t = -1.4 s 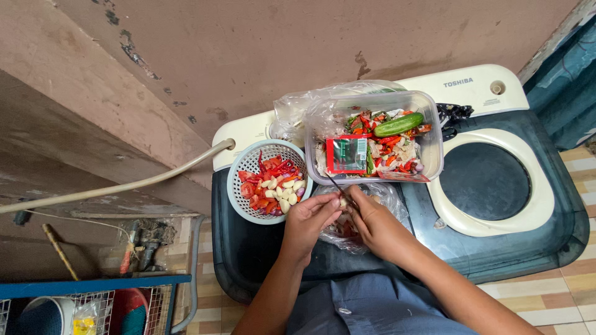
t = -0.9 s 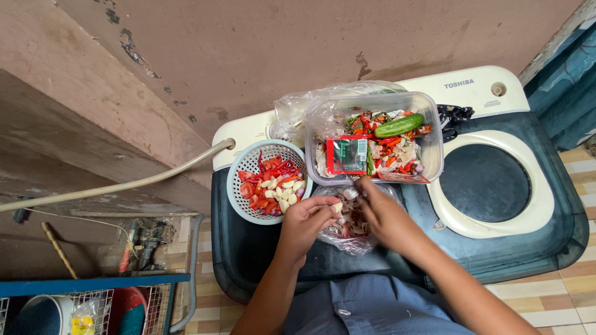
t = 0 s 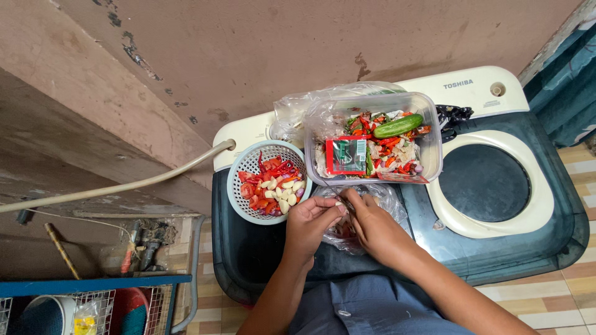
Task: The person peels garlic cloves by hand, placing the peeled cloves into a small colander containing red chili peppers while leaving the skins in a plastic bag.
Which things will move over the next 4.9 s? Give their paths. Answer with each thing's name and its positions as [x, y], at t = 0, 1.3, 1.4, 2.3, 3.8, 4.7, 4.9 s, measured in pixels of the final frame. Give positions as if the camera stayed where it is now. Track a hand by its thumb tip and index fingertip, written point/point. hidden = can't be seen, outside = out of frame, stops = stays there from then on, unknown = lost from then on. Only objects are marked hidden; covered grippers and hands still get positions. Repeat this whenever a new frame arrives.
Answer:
black-handled kitchen knife: [348, 206] [344, 199] [344, 197] [350, 197] [351, 198] [375, 211] [374, 214]
left hand: [339, 209]/[338, 204] [333, 204]/[334, 197] [333, 204]/[335, 196] [337, 206]/[337, 193] [337, 209]/[340, 199] [325, 205]/[323, 196] [342, 231]/[340, 224]
right hand: [351, 216]/[345, 196] [347, 212]/[340, 197] [348, 212]/[341, 198] [347, 212]/[339, 191] [353, 213]/[347, 194] [360, 224]/[357, 203] [365, 229]/[357, 202]

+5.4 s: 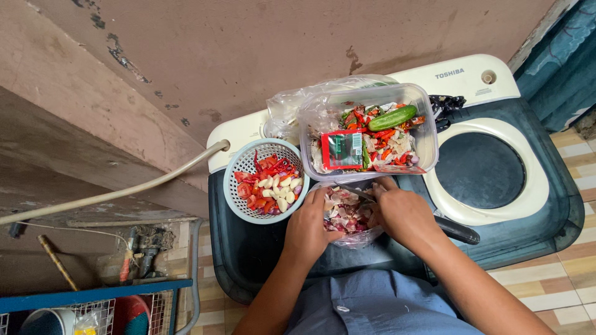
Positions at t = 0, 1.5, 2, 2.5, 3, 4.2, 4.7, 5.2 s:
black-handled kitchen knife: [371, 198] [374, 188] [364, 207] [343, 197] [339, 191] [338, 195] [343, 192] [346, 199]
left hand: [341, 235]/[327, 188] [341, 207]/[343, 195] [331, 204]/[334, 194] [335, 205]/[336, 199] [337, 206]/[339, 197] [337, 205]/[333, 201] [338, 206]/[338, 199] [337, 204]/[340, 192]
right hand: [378, 205]/[378, 190] [350, 201]/[347, 200] [353, 209]/[351, 181] [346, 207]/[341, 187] [345, 203]/[342, 191] [353, 214]/[341, 187] stops

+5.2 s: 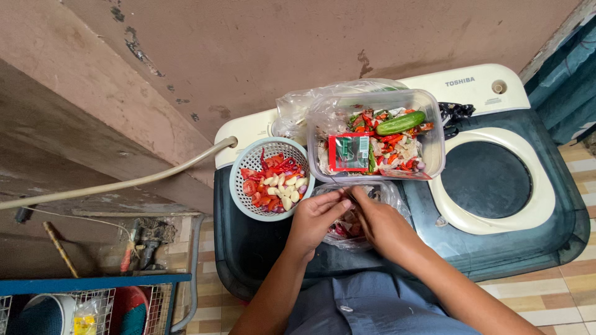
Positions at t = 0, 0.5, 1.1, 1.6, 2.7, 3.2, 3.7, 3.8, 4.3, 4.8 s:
black-handled kitchen knife: [354, 200] [360, 190] [360, 197] [348, 197] [349, 197] [353, 196] [361, 194] [360, 196] [379, 187] [382, 207]
left hand: [345, 205]/[347, 193] [343, 206]/[350, 192] [338, 207]/[342, 195] [342, 207]/[340, 196] [345, 208]/[343, 199] [346, 208]/[343, 190] [338, 206]/[346, 196] [345, 207]/[348, 197] [333, 203]/[338, 193] [309, 191]/[304, 170]
right hand: [358, 212]/[353, 190] [363, 205]/[358, 178] [364, 209]/[359, 193] [356, 214]/[351, 194] [356, 213]/[350, 193] [357, 211]/[353, 194] [362, 209]/[356, 192] [361, 210]/[354, 191] [378, 198]/[375, 183] [374, 223]/[377, 207]

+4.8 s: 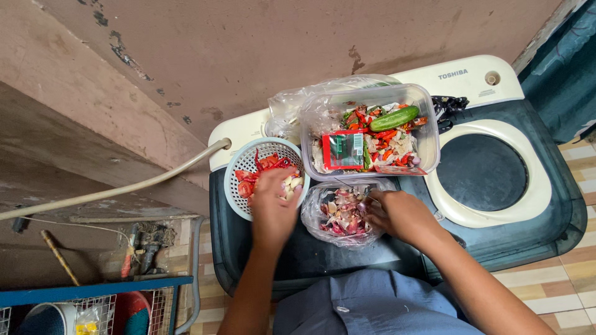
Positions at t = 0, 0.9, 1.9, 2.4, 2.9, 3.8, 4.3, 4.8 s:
black-handled kitchen knife: [374, 202] hidden [391, 154] [375, 112] [422, 65] [425, 76] [405, 128] [378, 174]
red and green sachet: [343, 150] [343, 150] [343, 150] [357, 138] [393, 90] [379, 92] stops
orange-red chili pepper: hidden hidden hidden hidden hidden hidden [363, 154] [345, 190]
left hand: [300, 190]/[294, 169] [344, 229]/[348, 203] [353, 199]/[351, 183] [353, 163]/[351, 159] [345, 128]/[351, 122] [354, 126]/[356, 117] [354, 161]/[354, 153] [339, 193]/[345, 184]
right hand: [367, 219]/[370, 203] [362, 221]/[363, 201] [380, 177]/[380, 166] [371, 133]/[373, 124] [414, 86]/[414, 77] [407, 86]/[423, 62] [387, 143]/[385, 133] [359, 192]/[360, 188]

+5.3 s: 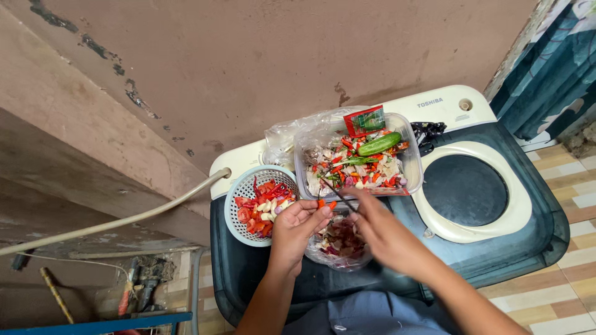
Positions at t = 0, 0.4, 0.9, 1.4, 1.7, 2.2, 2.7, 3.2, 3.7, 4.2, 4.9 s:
black-handled kitchen knife: [345, 200] [343, 202] [355, 210] [339, 217] [337, 209] [350, 214] [354, 211] [385, 194] [399, 171] [373, 180] [334, 202]
orange-red chili pepper: [332, 206] [336, 210] [335, 217] [329, 218] [333, 215] [335, 217] [277, 201] hidden hidden hidden hidden
small orange chili pepper: hidden hidden hidden hidden hidden hidden hidden hidden hidden [344, 176] [327, 205]
left hand: [324, 211]/[323, 206] [329, 214]/[328, 209] [324, 218]/[332, 216] [324, 224]/[324, 216] [328, 220]/[326, 213] [328, 223]/[330, 214] [274, 207]/[274, 199] [330, 189]/[331, 181] [355, 170]/[358, 164] [341, 179]/[342, 171] [326, 208]/[326, 203]
right hand: [352, 217]/[344, 190] [348, 220]/[346, 196] [356, 219]/[340, 204] [341, 229]/[334, 206] [343, 224]/[339, 204] [349, 217]/[334, 202] [352, 229]/[347, 222] [368, 207]/[365, 205] [379, 179]/[377, 181] [361, 192]/[364, 177] [332, 208]/[328, 193]

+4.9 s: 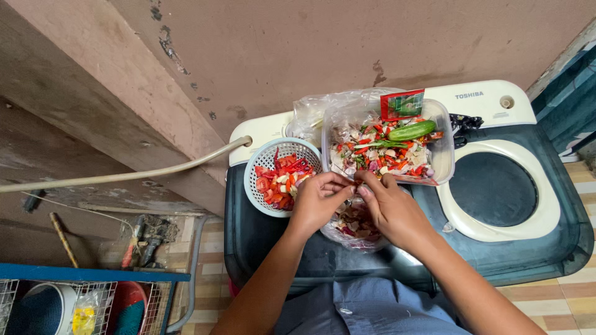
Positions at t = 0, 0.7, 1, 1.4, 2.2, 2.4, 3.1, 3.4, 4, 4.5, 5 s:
black-handled kitchen knife: [364, 184] [367, 181] [380, 192] [383, 187] [346, 150] [332, 157] [453, 137] [455, 138] [427, 152] [401, 157] [388, 168]
small orange chili pepper: [355, 187] [361, 194] [370, 196] [362, 188] [321, 170] hidden hidden hidden hidden hidden hidden
thin red chili pepper: hidden hidden hidden hidden hidden hidden hidden hidden [389, 159] [381, 156] [366, 168]
left hand: [352, 190]/[351, 186] [361, 200]/[357, 197] [365, 203]/[364, 199] [358, 197]/[356, 191] [295, 147]/[296, 136] [289, 156]/[291, 146] [388, 162]/[396, 156] [380, 158]/[380, 157] [386, 164]/[382, 162] [375, 160]/[371, 155] [364, 167]/[364, 162]
right hand: [363, 190]/[358, 175] [373, 189]/[370, 178] [385, 181]/[370, 201] [371, 195]/[364, 192] [332, 168]/[334, 166] [319, 168]/[317, 165] [431, 141]/[421, 138] [434, 142]/[426, 141] [413, 160]/[406, 154] [391, 161]/[394, 145] [377, 179]/[380, 156]

